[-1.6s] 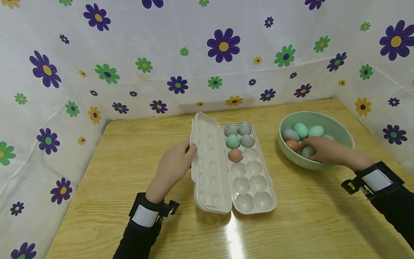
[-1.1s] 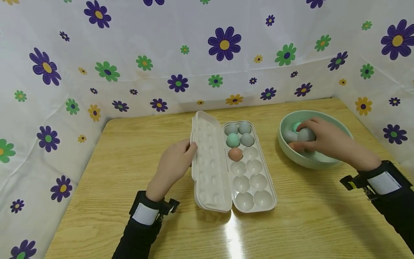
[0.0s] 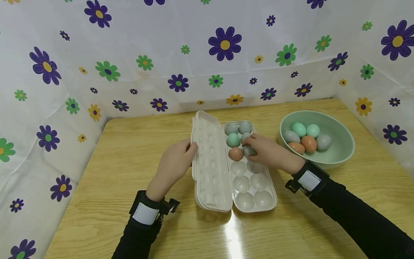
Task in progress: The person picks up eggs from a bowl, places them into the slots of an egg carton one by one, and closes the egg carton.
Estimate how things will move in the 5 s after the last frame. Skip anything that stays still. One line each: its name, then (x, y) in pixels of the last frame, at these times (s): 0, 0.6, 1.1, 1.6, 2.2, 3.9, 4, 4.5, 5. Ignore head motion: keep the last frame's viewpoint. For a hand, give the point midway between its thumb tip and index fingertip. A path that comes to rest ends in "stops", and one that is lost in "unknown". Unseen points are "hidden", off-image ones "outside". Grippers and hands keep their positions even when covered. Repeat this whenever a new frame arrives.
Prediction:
brown egg: (296, 148) (296, 148) (296, 148) (296, 148) hidden (289, 133) (281, 137) (254, 162) (254, 165)
right hand: (237, 151) (238, 150) (239, 150) (241, 148) (274, 137) (273, 135) (266, 137) (241, 162) (241, 164)

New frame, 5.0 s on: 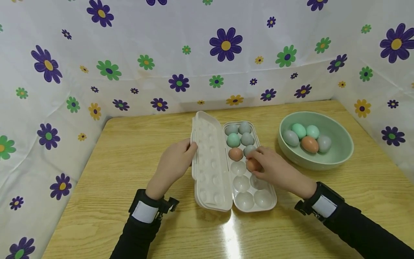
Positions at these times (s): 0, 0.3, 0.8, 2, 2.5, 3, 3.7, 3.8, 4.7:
brown egg: (310, 145) (310, 145) (310, 145) hidden (306, 145) (307, 143) (259, 143) (250, 151) (238, 166)
right hand: (241, 164) (241, 164) (242, 163) (287, 137) (290, 142) (290, 141) (244, 144) (236, 151) (225, 165)

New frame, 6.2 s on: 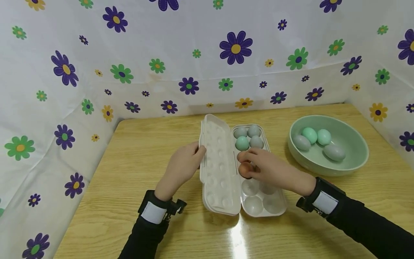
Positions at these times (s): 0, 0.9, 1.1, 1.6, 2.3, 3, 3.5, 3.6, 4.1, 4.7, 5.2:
gray egg: (334, 152) (334, 152) (332, 153) (331, 142) (275, 175) (268, 185) (268, 185) (268, 185) (268, 184) (268, 181) (268, 180)
right hand: (236, 166) (312, 142) (313, 148) (310, 141) (260, 172) (255, 182) (254, 181) (254, 181) (253, 179) (256, 171) (284, 134)

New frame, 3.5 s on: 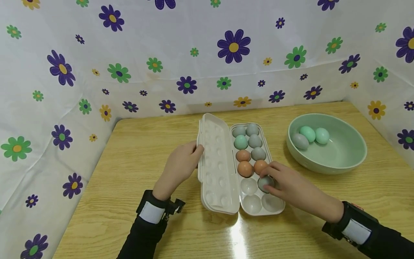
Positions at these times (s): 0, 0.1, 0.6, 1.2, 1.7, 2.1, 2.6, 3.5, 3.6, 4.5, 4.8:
gray egg: (300, 141) (300, 141) (300, 141) (300, 141) (300, 141) (300, 141) (298, 129) (251, 174) stops
left hand: (196, 150) (196, 149) (196, 148) (196, 145) (196, 145) (195, 145) (195, 144) (195, 142) stops
right hand: (253, 180) (253, 180) (252, 178) (255, 170) (282, 133) (285, 141) (279, 130) (239, 172) stops

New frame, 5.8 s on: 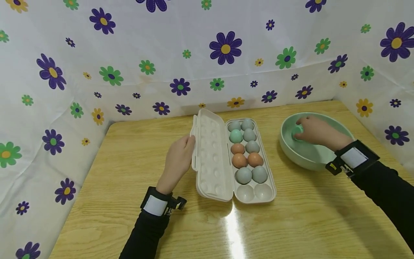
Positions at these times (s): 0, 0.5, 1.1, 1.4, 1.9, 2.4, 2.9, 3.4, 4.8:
mint green egg: (298, 132) (296, 138) (299, 130) (288, 132) (263, 180) (262, 189) stops
right hand: (283, 130) (283, 138) (284, 131) (273, 134) (252, 179) (250, 187) (249, 188) (256, 160) (293, 138)

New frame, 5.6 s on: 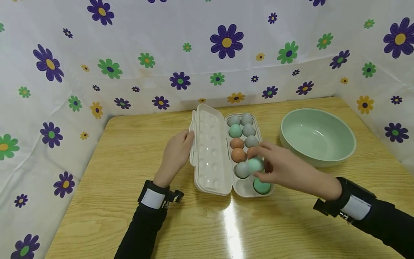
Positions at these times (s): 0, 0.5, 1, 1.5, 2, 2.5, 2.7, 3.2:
white plastic egg carton: (232, 152) (232, 152) (232, 152) (232, 151) (242, 150) (248, 148) (248, 148) (249, 151)
mint green egg: (255, 166) (243, 185) (244, 185) (246, 188) (246, 188) (246, 188) (246, 188) hidden
left hand: (187, 137) (188, 137) (189, 136) (189, 130) (204, 126) (232, 135) (239, 142) (251, 156)
right hand: (243, 164) (230, 183) (231, 181) (250, 154) (257, 142) (260, 137) (261, 136) (258, 138)

